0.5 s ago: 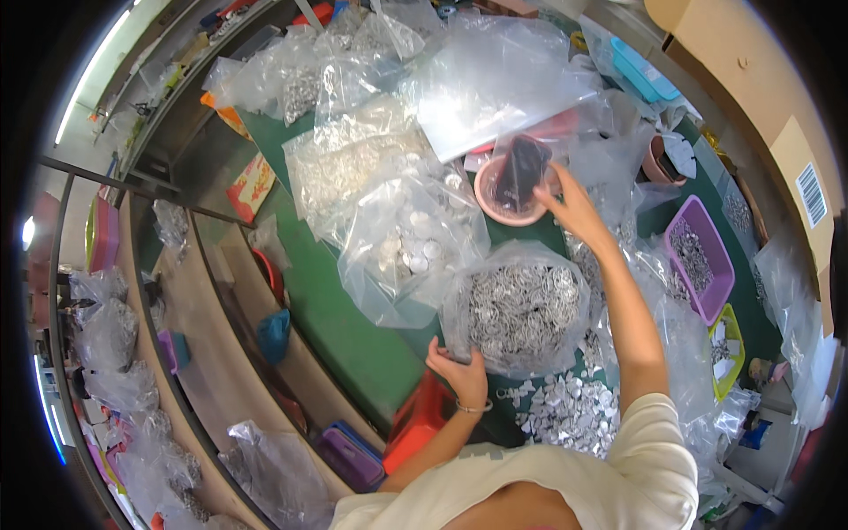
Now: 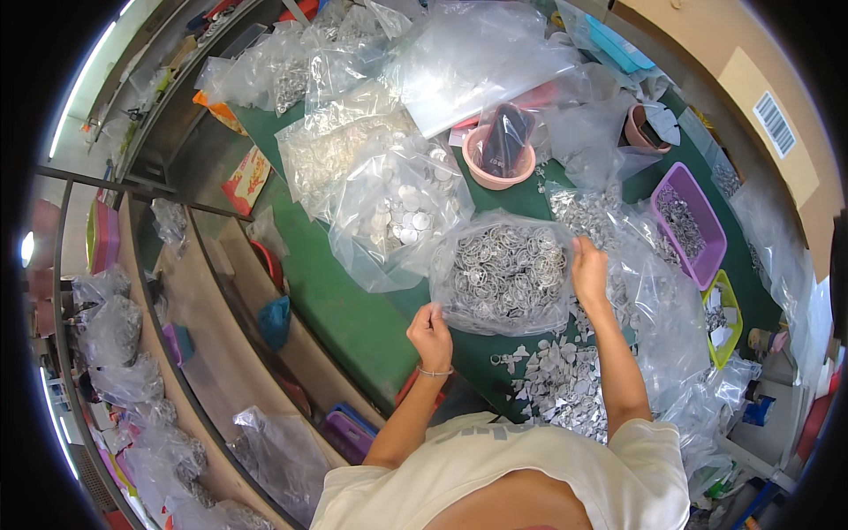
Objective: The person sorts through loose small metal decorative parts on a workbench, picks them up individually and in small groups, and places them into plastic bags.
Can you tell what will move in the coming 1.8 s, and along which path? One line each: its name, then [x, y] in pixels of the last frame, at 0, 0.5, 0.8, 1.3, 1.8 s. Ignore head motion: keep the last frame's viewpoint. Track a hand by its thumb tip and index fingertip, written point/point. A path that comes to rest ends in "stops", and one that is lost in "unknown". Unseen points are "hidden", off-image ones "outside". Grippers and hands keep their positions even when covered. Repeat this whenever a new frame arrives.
clear plastic bag of silver metal parts: [507, 274] [520, 282] [539, 257] [560, 272] [514, 263]
left hand: [435, 304]/[439, 307] [433, 299]/[444, 303] [428, 253]/[444, 257] [474, 288]/[477, 269] [476, 215]/[471, 200]
right hand: [574, 241]/[574, 247] [633, 226]/[619, 241] [678, 185]/[662, 200] [665, 235]/[686, 222] [577, 327]/[572, 302]

